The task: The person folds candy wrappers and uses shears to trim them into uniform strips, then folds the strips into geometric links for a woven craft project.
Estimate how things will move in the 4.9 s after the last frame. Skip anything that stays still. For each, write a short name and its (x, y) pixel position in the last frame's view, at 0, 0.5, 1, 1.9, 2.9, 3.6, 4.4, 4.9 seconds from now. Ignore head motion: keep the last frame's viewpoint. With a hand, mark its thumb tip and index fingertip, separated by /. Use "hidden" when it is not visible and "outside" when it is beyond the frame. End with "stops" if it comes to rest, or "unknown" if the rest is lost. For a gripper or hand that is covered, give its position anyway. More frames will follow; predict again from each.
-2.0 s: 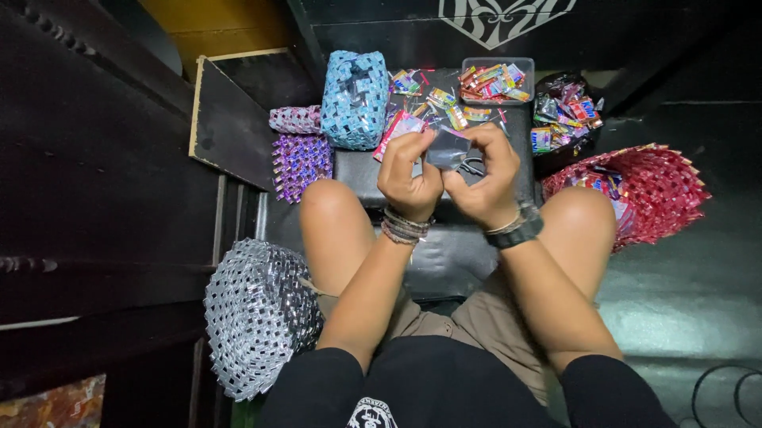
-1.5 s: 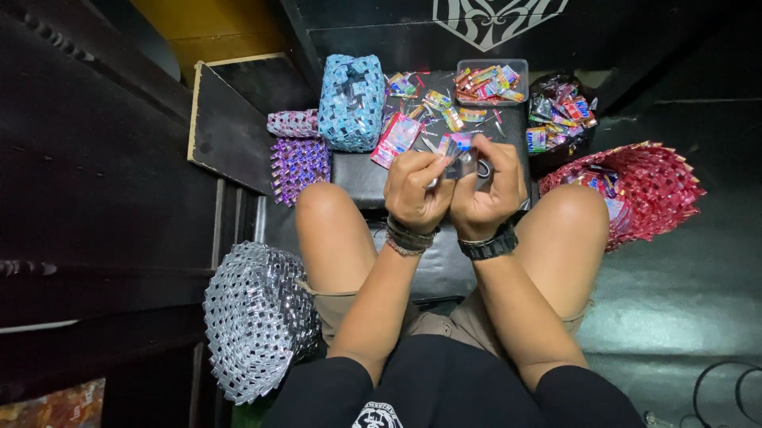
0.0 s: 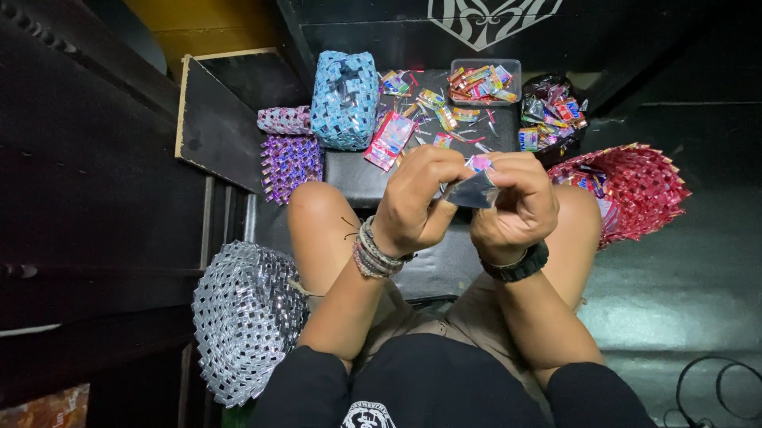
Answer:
silver and pink candy wrapper: (474, 187) (490, 187) (491, 193) (481, 213) (454, 128) (439, 115) stops
left hand: (457, 180)/(475, 171) (481, 171)/(479, 162) (482, 181)/(494, 168) (465, 234)/(455, 209) (454, 129)/(454, 117) (432, 120)/(434, 112) (418, 109)/(428, 109) (432, 117)/(431, 115)
right hand: (479, 172)/(488, 178) (486, 189)/(504, 176) (497, 187)/(501, 172) (510, 229)/(509, 216) (465, 134)/(472, 139) (442, 121)/(442, 123) (450, 107)/(444, 115) (440, 110)/(441, 112)

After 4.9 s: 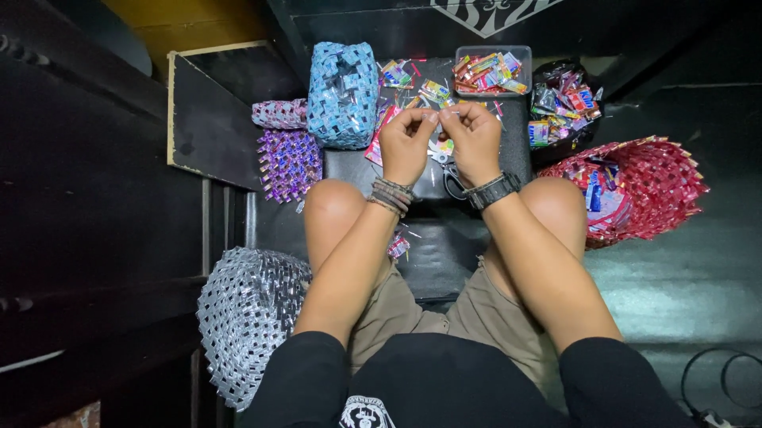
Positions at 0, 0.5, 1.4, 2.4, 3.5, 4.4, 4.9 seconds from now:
silver and pink candy wrapper: (438, 112) (434, 110) (431, 118) (436, 132) (436, 123) (438, 117) (459, 106)
left hand: (435, 117)/(434, 115) (423, 113)/(425, 108) (428, 126)/(424, 121) (421, 132)/(426, 123) (419, 134)/(426, 126) (430, 128)/(434, 133) (418, 111)/(429, 111)
right hand: (444, 110)/(444, 112) (450, 106)/(450, 108) (439, 122)/(438, 117) (458, 130)/(450, 122) (454, 119)/(441, 107) (446, 110)/(447, 125) (478, 89)/(477, 106)

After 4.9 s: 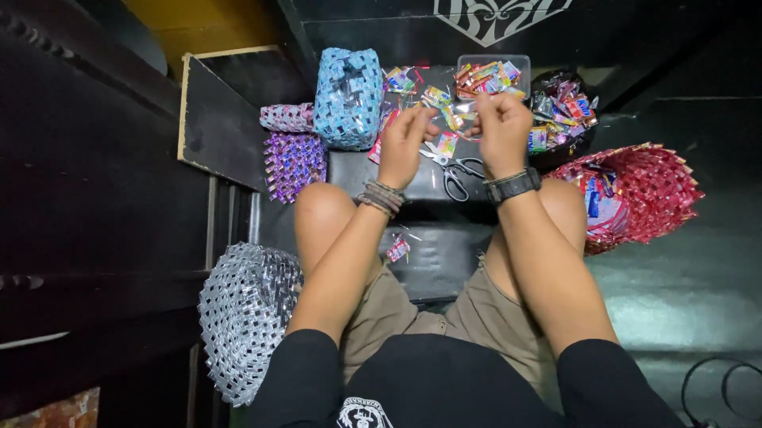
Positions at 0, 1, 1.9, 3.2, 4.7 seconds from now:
silver and pink candy wrapper: (464, 109) (451, 120) (443, 121) (445, 135) (446, 133)
left hand: (425, 113)/(435, 114) (442, 123)/(448, 132) (433, 123)/(436, 119) (433, 135)/(441, 124) (440, 131)/(444, 136)
right hand: (484, 93)/(482, 109) (464, 103)/(456, 116) (456, 121)/(452, 113) (466, 136)/(454, 140) (451, 134)/(454, 142)

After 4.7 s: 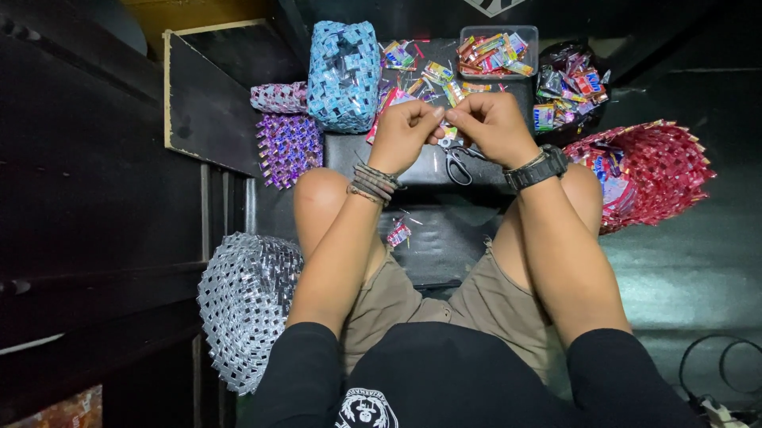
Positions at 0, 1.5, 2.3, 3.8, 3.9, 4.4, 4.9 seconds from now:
left hand: (439, 113)/(443, 117) (447, 111)/(444, 120) (428, 110)/(432, 117) (433, 114)/(442, 102) (431, 113)/(441, 99) (431, 111)/(434, 112) (430, 113)/(431, 112)
right hand: (451, 115)/(454, 124) (453, 95)/(457, 122) (452, 115)/(445, 99) (450, 111)/(450, 108) (451, 109)/(451, 106) (455, 114)/(455, 112) (457, 106)/(457, 109)

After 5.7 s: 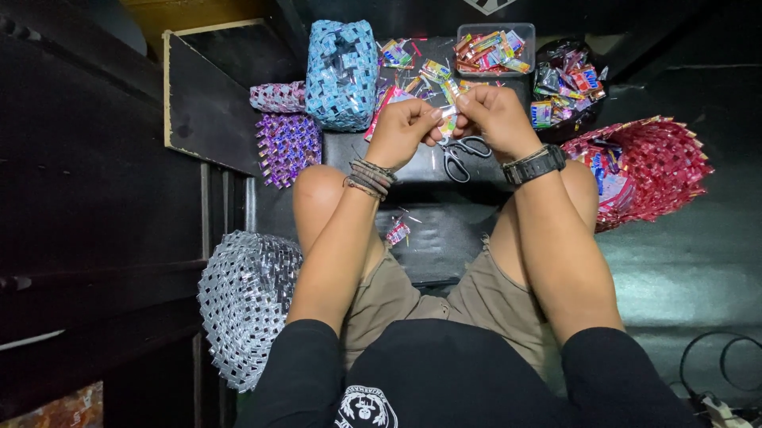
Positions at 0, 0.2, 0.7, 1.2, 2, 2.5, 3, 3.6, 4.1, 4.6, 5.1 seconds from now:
silver and pink candy wrapper: (449, 111) (449, 107) (442, 100) (447, 104) (432, 106) (436, 95) (427, 100) (432, 98) (436, 107) (432, 104) (464, 107)
left hand: (438, 111)/(440, 123) (436, 110)/(438, 120) (431, 107)/(437, 118) (434, 112)/(443, 122) (423, 103)/(424, 101) (430, 106)/(433, 93) (424, 101)/(431, 101) (425, 101)/(433, 103) (427, 102)/(435, 91) (413, 103)/(421, 96) (444, 107)/(446, 106)
right hand: (461, 95)/(457, 106) (475, 79)/(457, 101) (455, 87)/(451, 105) (468, 80)/(460, 97) (444, 101)/(443, 91) (453, 100)/(450, 90) (438, 104)/(437, 98) (438, 104)/(443, 100) (444, 112)/(448, 117) (435, 131)/(438, 119) (462, 98)/(464, 88)

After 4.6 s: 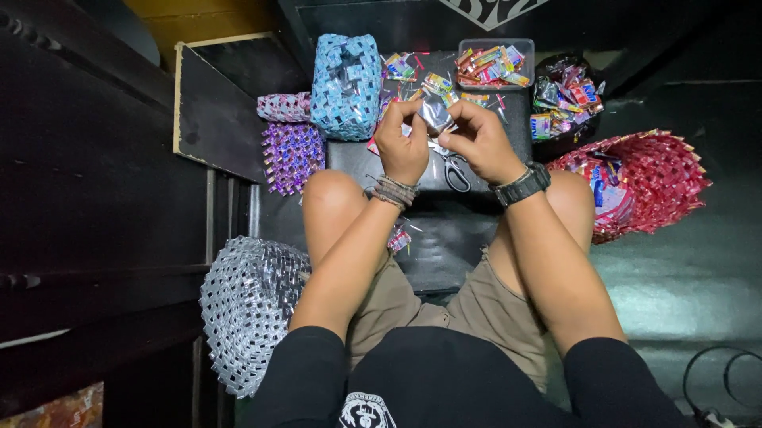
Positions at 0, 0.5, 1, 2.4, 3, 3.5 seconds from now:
silver and pink candy wrapper: (435, 112) (466, 115) (462, 160) (494, 190) (482, 155) (485, 144)
left hand: (417, 111)/(425, 105) (447, 115)/(449, 114) (435, 154)/(442, 147) (457, 204)/(470, 184) (463, 159)/(465, 155) (469, 163)/(463, 154)
right hand: (438, 138)/(441, 127) (465, 107)/(466, 98) (472, 148)/(488, 157) (520, 199)/(524, 178) (495, 161)/(500, 144) (497, 152)/(516, 151)

